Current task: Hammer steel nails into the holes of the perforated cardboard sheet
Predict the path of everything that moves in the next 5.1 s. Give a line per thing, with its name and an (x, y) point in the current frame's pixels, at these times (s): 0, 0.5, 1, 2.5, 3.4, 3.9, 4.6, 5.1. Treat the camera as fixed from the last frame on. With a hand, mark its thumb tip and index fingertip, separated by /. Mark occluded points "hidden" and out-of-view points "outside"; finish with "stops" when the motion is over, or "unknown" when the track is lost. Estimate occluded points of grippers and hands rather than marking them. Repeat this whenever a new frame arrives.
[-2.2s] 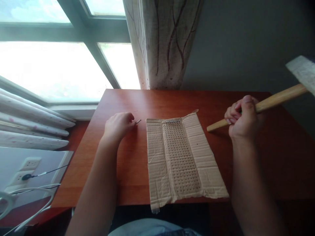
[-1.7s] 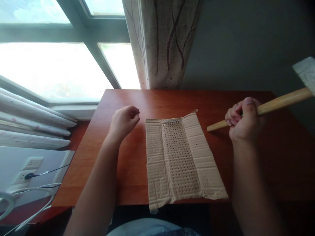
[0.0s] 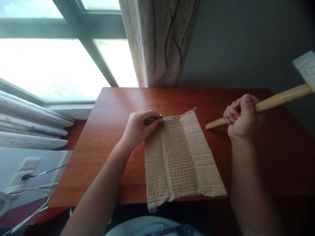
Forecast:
hammer with wooden handle: (283, 98) (245, 101) (190, 113) (192, 117) (192, 119) (197, 122) (223, 128) (210, 128)
left hand: (161, 120)/(161, 120) (162, 121)/(162, 121) (161, 122)/(163, 121) (161, 126)/(162, 119) (161, 127)/(163, 121) (162, 124)/(165, 122) (160, 122)/(161, 120) (148, 110)/(149, 110)
right hand: (243, 97)/(239, 110) (221, 103)/(220, 114) (189, 121)/(194, 129) (195, 126)/(190, 123) (193, 125)/(188, 123) (196, 126)/(192, 126) (215, 126)/(213, 121) (206, 128)/(206, 117)

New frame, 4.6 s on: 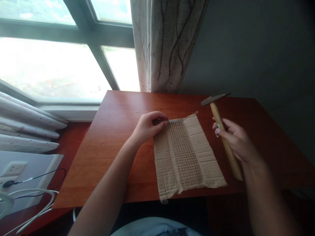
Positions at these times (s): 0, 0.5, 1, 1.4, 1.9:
hammer with wooden handle: (221, 129) (209, 130) (207, 131) stops
left hand: (168, 123)/(168, 121) (156, 112)/(156, 113) (157, 116)/(156, 117) stops
right hand: (214, 128)/(213, 124) (205, 131)/(205, 121) (202, 129)/(202, 121) stops

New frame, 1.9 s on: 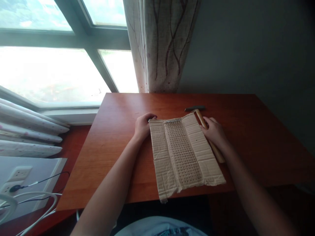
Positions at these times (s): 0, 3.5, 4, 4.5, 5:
perforated cardboard sheet: (182, 153) (229, 122) stops
left hand: (156, 118)/(157, 119) (182, 129)/(186, 118) (173, 131)/(176, 129) (163, 117)/(164, 127) (168, 119)/(172, 123)
right hand: (201, 125)/(201, 118) (226, 126)/(227, 120) (215, 155)/(211, 154) (162, 116)/(162, 130) (164, 121)/(163, 133)

